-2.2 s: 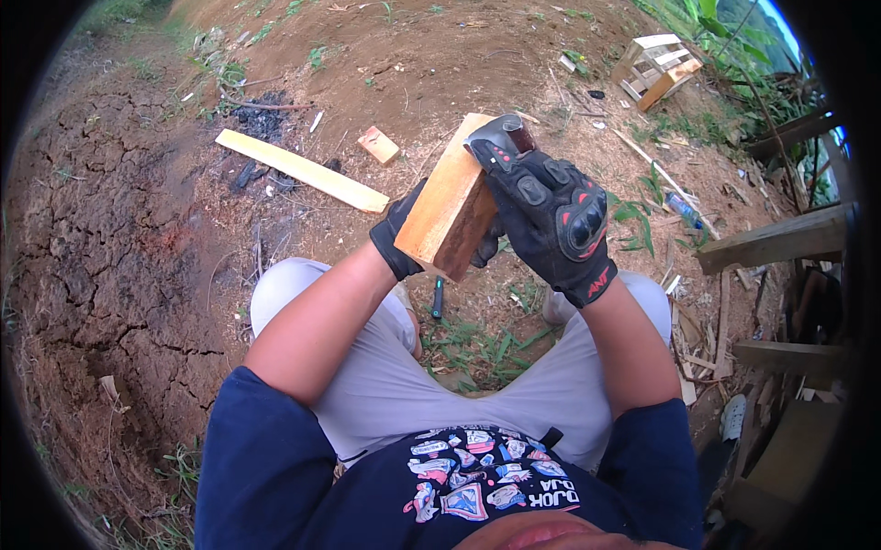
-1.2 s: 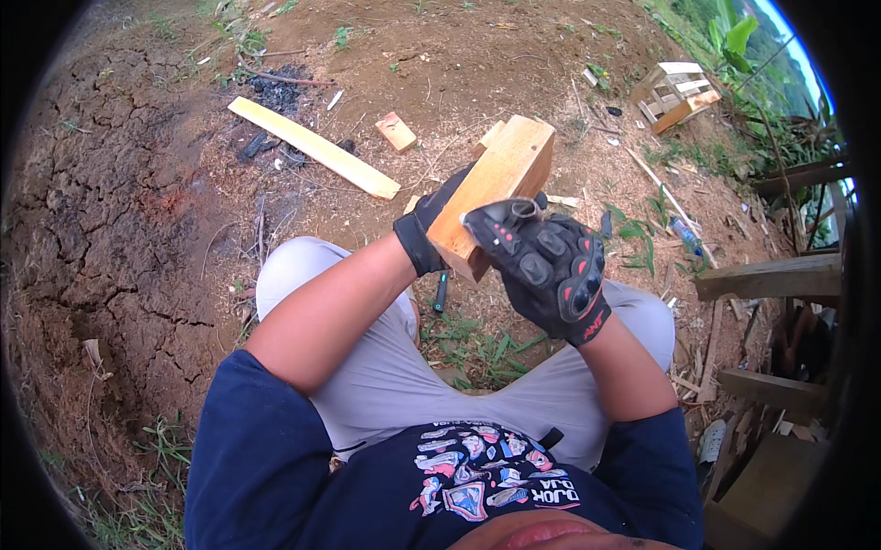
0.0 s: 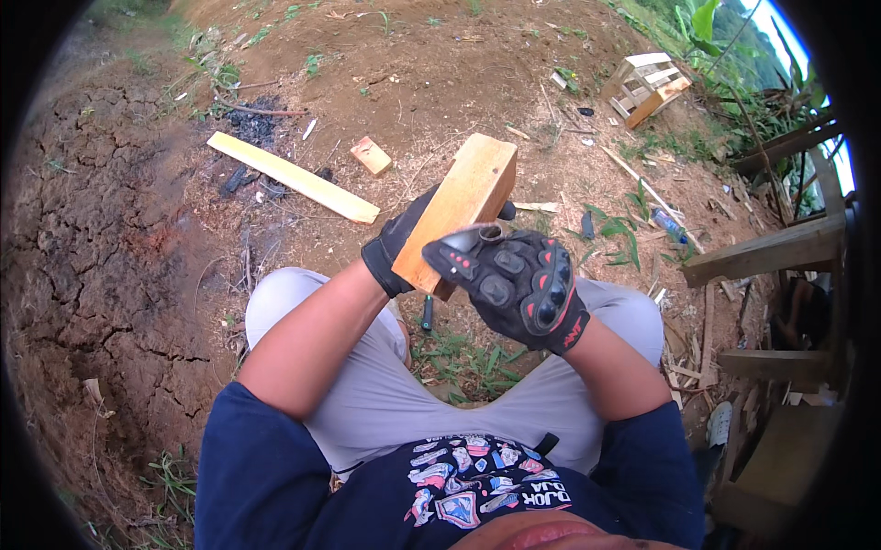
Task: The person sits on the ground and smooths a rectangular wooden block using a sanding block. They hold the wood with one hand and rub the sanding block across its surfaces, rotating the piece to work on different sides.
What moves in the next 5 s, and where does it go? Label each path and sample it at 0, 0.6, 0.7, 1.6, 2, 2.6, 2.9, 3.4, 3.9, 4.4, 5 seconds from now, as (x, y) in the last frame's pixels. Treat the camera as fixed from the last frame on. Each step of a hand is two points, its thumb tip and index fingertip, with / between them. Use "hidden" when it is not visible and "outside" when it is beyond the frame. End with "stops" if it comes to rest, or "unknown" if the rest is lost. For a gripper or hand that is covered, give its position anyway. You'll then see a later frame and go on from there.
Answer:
thick rectangular wooden block: (457, 213) (445, 209) (441, 205) (457, 189) (475, 180) (468, 189) (476, 195) (470, 184) (475, 194) (465, 180) (501, 222)
folded dark red sandpaper: (472, 238) (484, 198) (515, 128) (559, 124) (536, 173) (509, 150) (512, 142) (511, 169) (502, 135) (538, 161) hidden
left hand: (461, 188)/(496, 185) (446, 178)/(490, 188) (434, 188)/(473, 193) (447, 155)/(484, 182) (452, 137)/(469, 156) (440, 141)/(466, 173) (456, 152)/(471, 168) (454, 135)/(456, 171) (456, 148)/(473, 166) (440, 130)/(442, 168) (480, 159)/(504, 172)
right hand: (478, 269)/(449, 240) (481, 249)/(443, 214) (496, 186)/(481, 139) (545, 151)/(539, 118) (552, 165)/(537, 144) (540, 181)/(522, 153) (518, 184)/(519, 158) (525, 195)/(512, 171) (522, 191)/(511, 165) (561, 176)/(561, 137) (543, 180)/(546, 139)

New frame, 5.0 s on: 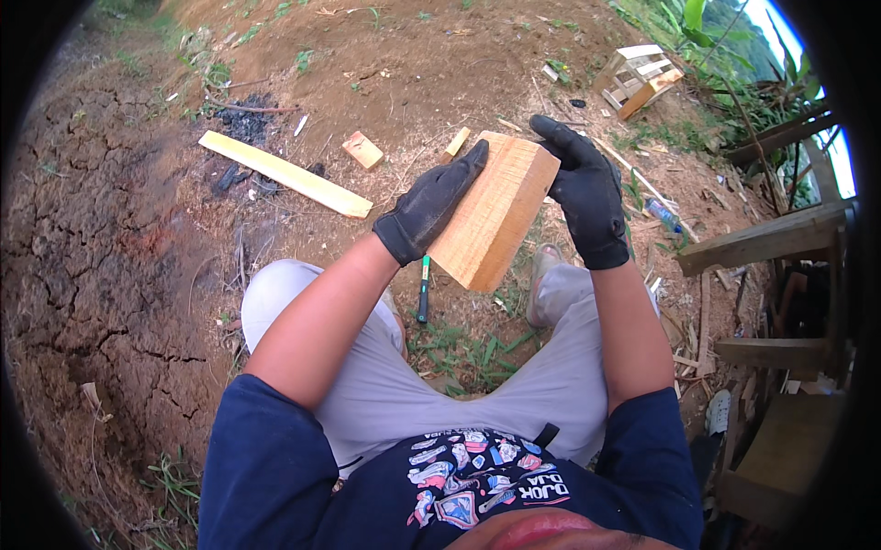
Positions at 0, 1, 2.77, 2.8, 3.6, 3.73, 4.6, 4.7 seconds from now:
thick rectangular wooden block: (494, 210) (488, 209) (569, 290) stops
folded dark red sandpaper: hidden (550, 182) (618, 279) (599, 294) (588, 299) (625, 263) (582, 321) (599, 300)
left hand: (472, 148)/(496, 161) (470, 156)/(495, 181) (583, 241)/(561, 269) stops
right hand: (535, 167)/(537, 127) (560, 193)/(545, 158) (608, 316)/(592, 283) (597, 326)/(580, 296) (592, 332)/(568, 299) (609, 309)/(594, 273) (578, 356)/(556, 323) (597, 328)/(579, 293)

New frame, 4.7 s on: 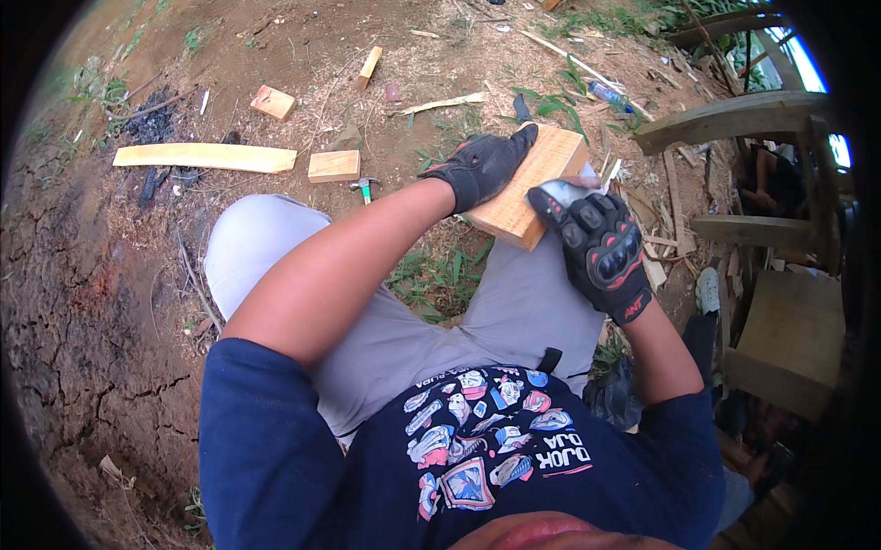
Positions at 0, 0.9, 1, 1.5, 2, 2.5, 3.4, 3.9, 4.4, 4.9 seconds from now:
folded dark red sandpaper: (564, 192) (576, 169) (543, 209) (535, 219) (547, 213) (549, 205) (580, 158) (576, 160) (581, 146) (577, 148)
right hand: (569, 225)/(540, 189) (571, 219)/(538, 183) (559, 242)/(522, 219) (553, 259)/(510, 238) (554, 247)/(516, 221) (562, 240)/(525, 207) (585, 204)/(558, 171) (575, 214)/(541, 183) (590, 184)/(560, 147) (588, 187)/(558, 151)

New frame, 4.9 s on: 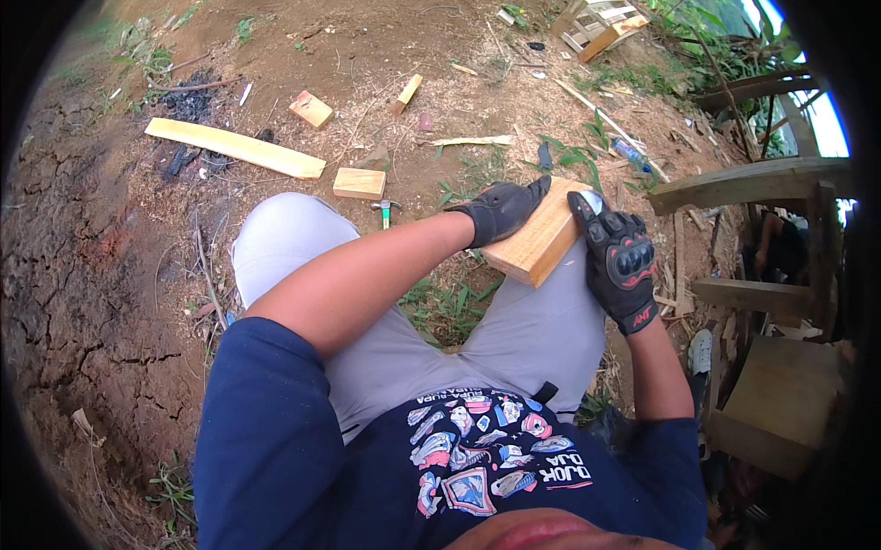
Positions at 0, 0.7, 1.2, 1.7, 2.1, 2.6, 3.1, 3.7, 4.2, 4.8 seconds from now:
thick rectangular wooden block: (538, 231) (553, 228) (552, 227) (545, 230) (545, 232) (535, 229) (532, 228) (541, 231) (514, 165) (436, 128)
folded dark red sandpaper: (591, 202) (592, 204) (573, 221) (558, 240) (603, 190) (599, 184) (562, 225) (594, 190) (655, 117) (458, 108)
left hand: (551, 178)/(530, 219) (546, 188)/(536, 196) (556, 186)/(539, 195) (551, 185)/(537, 206) (554, 178)/(538, 219) (551, 177)/(532, 212) (538, 180)/(526, 202) (549, 178)/(535, 223) (500, 112)/(500, 154) (401, 102)/(406, 129)
right hand: (595, 238)/(573, 202) (593, 240)/(568, 208) (590, 253)/(555, 223) (573, 271)/(537, 247) (609, 225)/(589, 187) (597, 216)/(574, 182) (571, 255)/(541, 226) (601, 227)/(580, 190) (661, 102)/(662, 70) (445, 113)/(437, 92)

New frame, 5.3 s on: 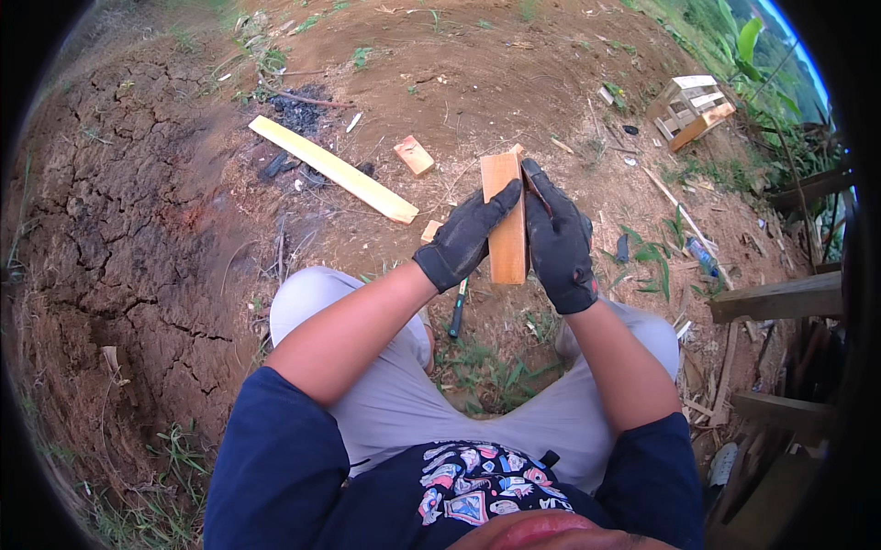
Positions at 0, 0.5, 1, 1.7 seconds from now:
thick rectangular wooden block: (505, 220) (527, 225) (505, 239) (497, 244)
folded dark red sandpaper: (538, 197) (563, 203) stops
left hand: (507, 184)/(521, 184) (545, 263)/(539, 175) (539, 272)/(518, 201) (536, 267)/(510, 203)
right hand: (533, 206)/(530, 170) (565, 195)/(561, 161) (550, 213)/(541, 174) (579, 196)/(565, 172)

